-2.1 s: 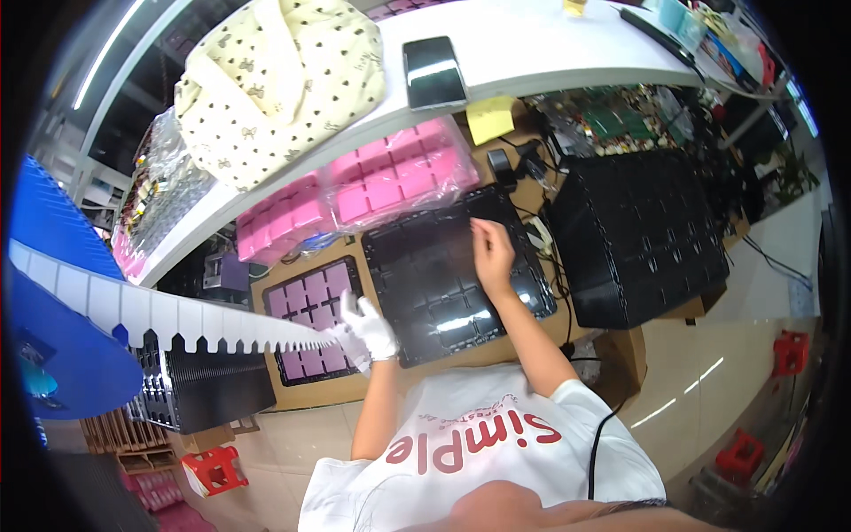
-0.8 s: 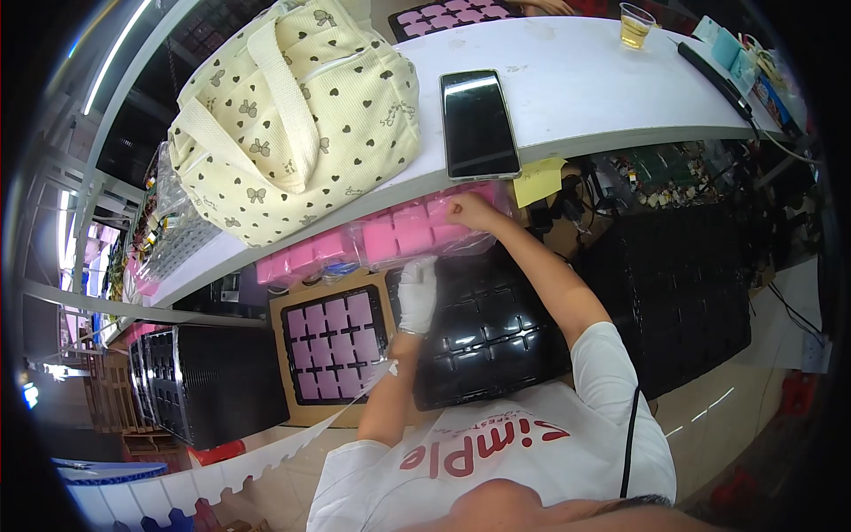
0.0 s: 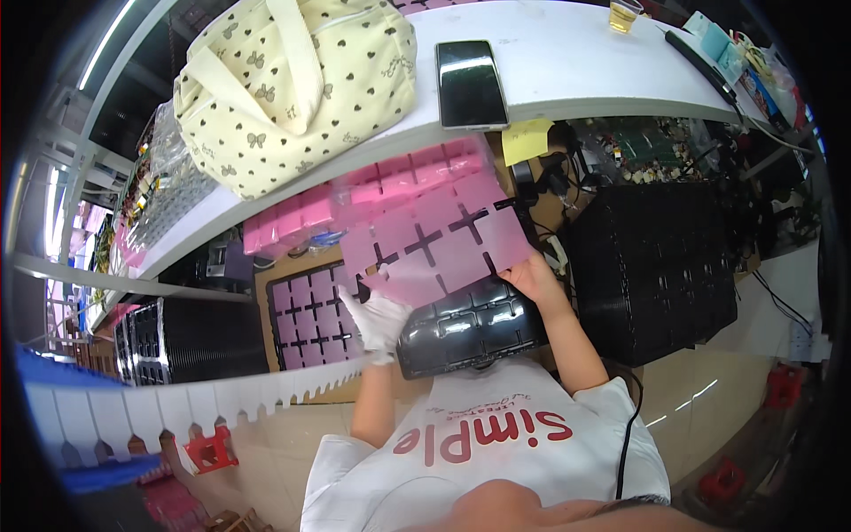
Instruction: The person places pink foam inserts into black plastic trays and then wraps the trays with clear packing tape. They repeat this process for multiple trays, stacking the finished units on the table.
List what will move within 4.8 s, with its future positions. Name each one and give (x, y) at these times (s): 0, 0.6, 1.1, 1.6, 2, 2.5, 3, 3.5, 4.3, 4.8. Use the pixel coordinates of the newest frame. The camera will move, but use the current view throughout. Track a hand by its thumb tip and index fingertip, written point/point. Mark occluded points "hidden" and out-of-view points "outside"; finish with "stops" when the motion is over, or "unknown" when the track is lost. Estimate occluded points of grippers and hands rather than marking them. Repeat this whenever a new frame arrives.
pink foam insert sheet: (433, 237) (462, 284) (468, 287) (465, 286) (475, 286) (474, 282) (463, 288) stops
left hand: (347, 284)/(387, 266) (415, 340)/(405, 340) (418, 341)/(401, 329) (415, 321)/(404, 313) (463, 211)/(460, 207) (412, 225)/(410, 223) (402, 292)/(394, 279) (403, 241)/(405, 224) (420, 270)/(417, 258) (409, 270)/(397, 257)
right hand: (524, 233)/(502, 229) (535, 311)/(540, 304) (540, 315)/(551, 298) (537, 306)/(548, 291) (536, 311)/(545, 298) (537, 308)/(546, 294) (543, 295)/(552, 281) (517, 265)/(518, 253) (512, 251)/(514, 238) (500, 242)/(505, 225)

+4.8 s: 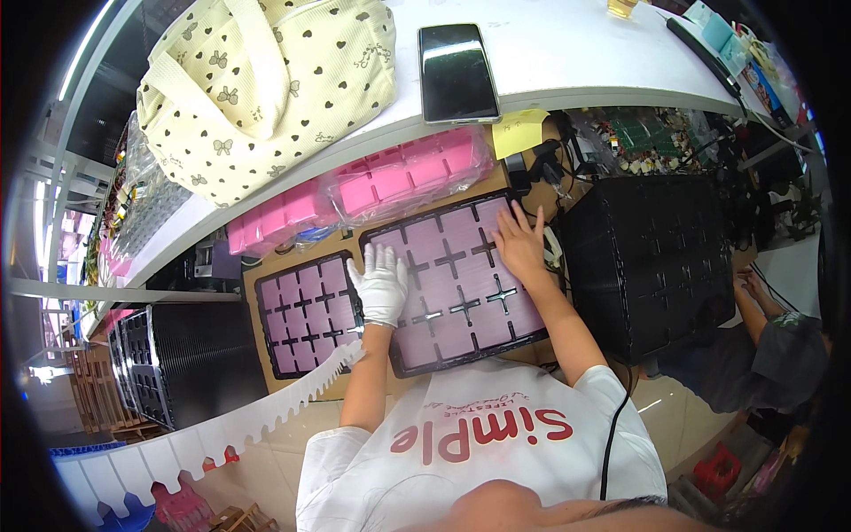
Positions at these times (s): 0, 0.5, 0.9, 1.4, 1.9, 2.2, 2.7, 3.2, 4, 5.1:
pink foam insert sheet: (455, 281) (455, 280) (455, 280) (453, 277) (413, 292) (301, 310) (306, 322) stops
black plastic tray: (455, 281) (455, 281) (455, 281) (453, 276) (415, 292) (303, 310) (308, 321) stops
long white strip of adhesive tabs: (273, 410) (273, 410) (273, 410) (273, 410) (273, 410) (273, 410) (273, 410) (273, 410) (289, 378) (258, 434)
left hand: (399, 264)/(387, 250) (417, 338)/(420, 320) (415, 370)/(413, 358) (403, 350)/(394, 349) (343, 361)/(337, 354) (271, 376)/(265, 372) (359, 333)/(339, 317) (350, 326)/(346, 309) (432, 344)/(430, 326) (368, 333)/(366, 311)
right hand: (494, 233)/(499, 216) (520, 313)/(516, 299) (532, 341)/(535, 324) (497, 238)/(502, 218) (535, 243)/(543, 225) (549, 282)/(553, 262) (529, 302)/(532, 283) (518, 297)/(517, 281) (420, 358)/(426, 319) (419, 352)/(416, 353)

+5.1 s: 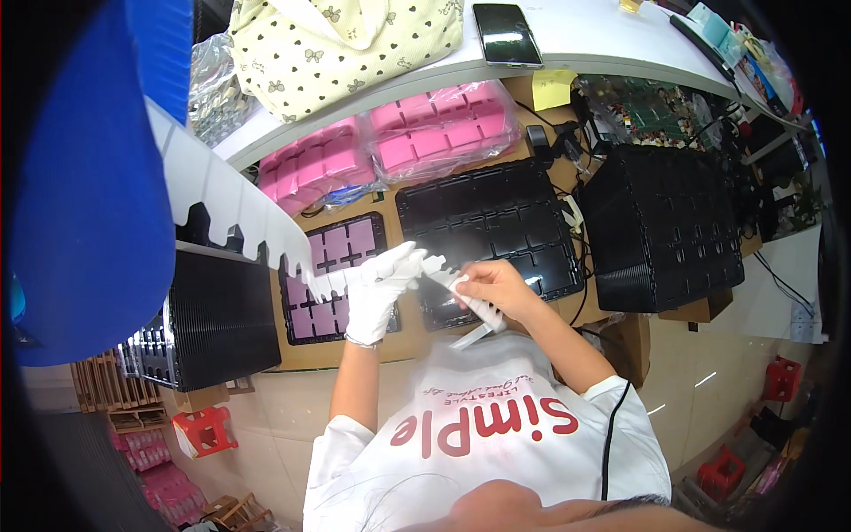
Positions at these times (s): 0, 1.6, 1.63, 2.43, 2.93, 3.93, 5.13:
long white strip of adhesive tabs: (326, 282) (369, 245) (367, 242) (401, 232) (398, 247) (346, 289) (377, 308)
left hand: (413, 261)/(410, 243) (424, 292)/(424, 273) (424, 295)/(419, 269) (397, 293)/(406, 285) (421, 314)/(424, 310) (323, 286)/(344, 271) (430, 284)/(433, 288)
right hand: (460, 287)/(455, 289) (442, 285)/(443, 287) (442, 288)/(443, 290) (438, 317)/(430, 315) (414, 317)/(410, 298) (433, 325)/(430, 319) (417, 206)/(421, 205)

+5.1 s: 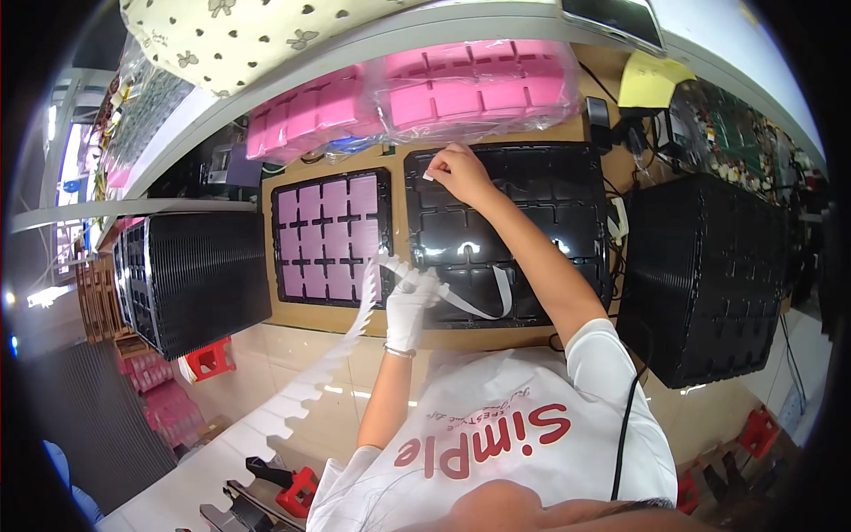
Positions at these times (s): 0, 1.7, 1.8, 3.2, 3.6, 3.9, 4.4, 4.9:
long white strip of adhesive tabs: (371, 282) (375, 288) (374, 288) (386, 247) stops
left hand: (431, 274)/(434, 278) (432, 276)/(436, 278) (432, 276)/(435, 278) (453, 246)/(455, 252) (454, 249)/(455, 250) stops
right hand: (430, 173)/(435, 172) (431, 180)/(435, 172) (431, 184)/(435, 177) (579, 159)/(583, 156) (577, 159)/(583, 156) (576, 167)/(580, 164) (578, 166)/(581, 167) (573, 163)/(581, 158)

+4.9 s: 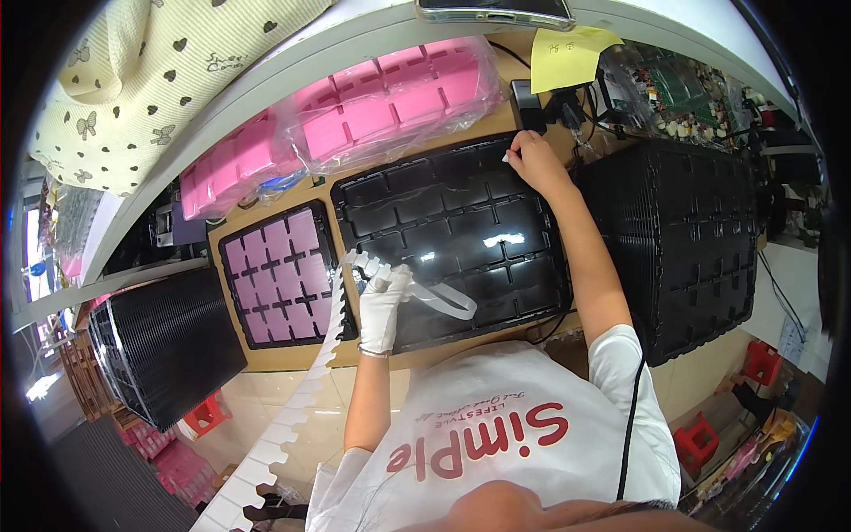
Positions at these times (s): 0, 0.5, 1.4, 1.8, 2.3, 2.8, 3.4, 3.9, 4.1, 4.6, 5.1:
long white strip of adhesive tabs: (338, 283) (336, 285) (322, 321) (327, 348) (352, 360) (348, 352) (325, 342) (353, 289) (356, 290) (365, 295) (364, 295)
left hand: (405, 273)/(406, 269) (404, 274)/(405, 269) (379, 320)/(383, 319) (371, 340)/(373, 337) (386, 382)/(388, 376) (386, 375)/(387, 367) (375, 360)/(375, 353) (429, 321)/(429, 315) (445, 306)/(446, 305) (449, 309)/(446, 317) (445, 312)/(444, 316)
right hand: (509, 153)/(517, 147) (507, 180)/(514, 177) (401, 336)/(404, 328) (403, 361)/(401, 356) (399, 328)/(402, 322) (399, 324)/(404, 317) (407, 330)/(409, 329) (445, 328)/(447, 320) (469, 330)/(469, 328) (544, 288)/(549, 286) (543, 283)/(552, 280)

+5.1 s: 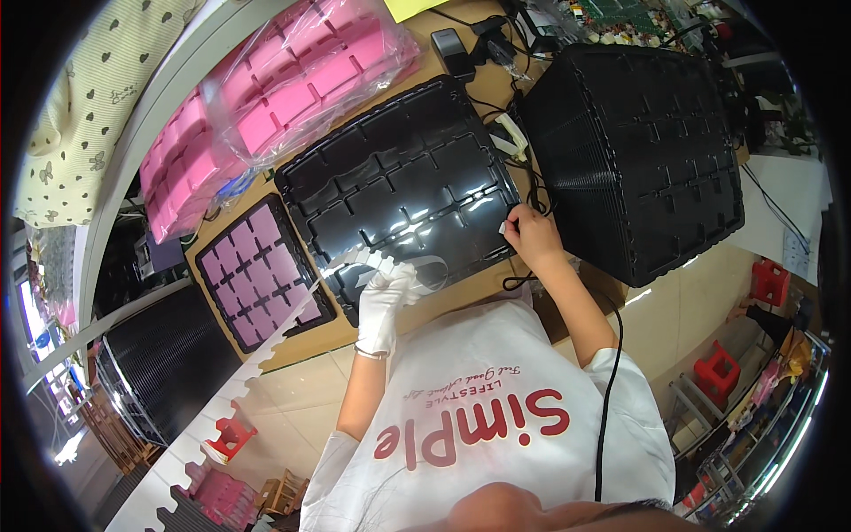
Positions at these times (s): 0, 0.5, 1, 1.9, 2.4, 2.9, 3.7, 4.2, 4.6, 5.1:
long white strip of adhesive tabs: (327, 273) (331, 282) (336, 298) (313, 305) (305, 306) (277, 319) (270, 426) stops
pink foam insert sheet: (303, 77) (303, 77) (303, 77) (303, 77) (303, 77) (303, 77) (316, 89) (313, 91) (297, 108) (346, 142)
left hand: (407, 271)/(407, 276) (404, 269)/(406, 274) (408, 269)/(411, 272) (405, 275)/(407, 271) (395, 280)/(398, 272) (375, 288)/(377, 280) (328, 328)/(329, 330) (277, 229)/(284, 232) (234, 191)/(279, 151) (298, 216)/(304, 225)
right hand: (507, 224)/(516, 219) (515, 243)/(519, 239) (508, 230)/(516, 230) (505, 220)/(513, 219) (564, 288)/(571, 285) (567, 282)/(569, 280) (317, 104)/(312, 100) (276, 78)/(279, 61) (316, 96)/(328, 62) (434, 138)/(433, 132)

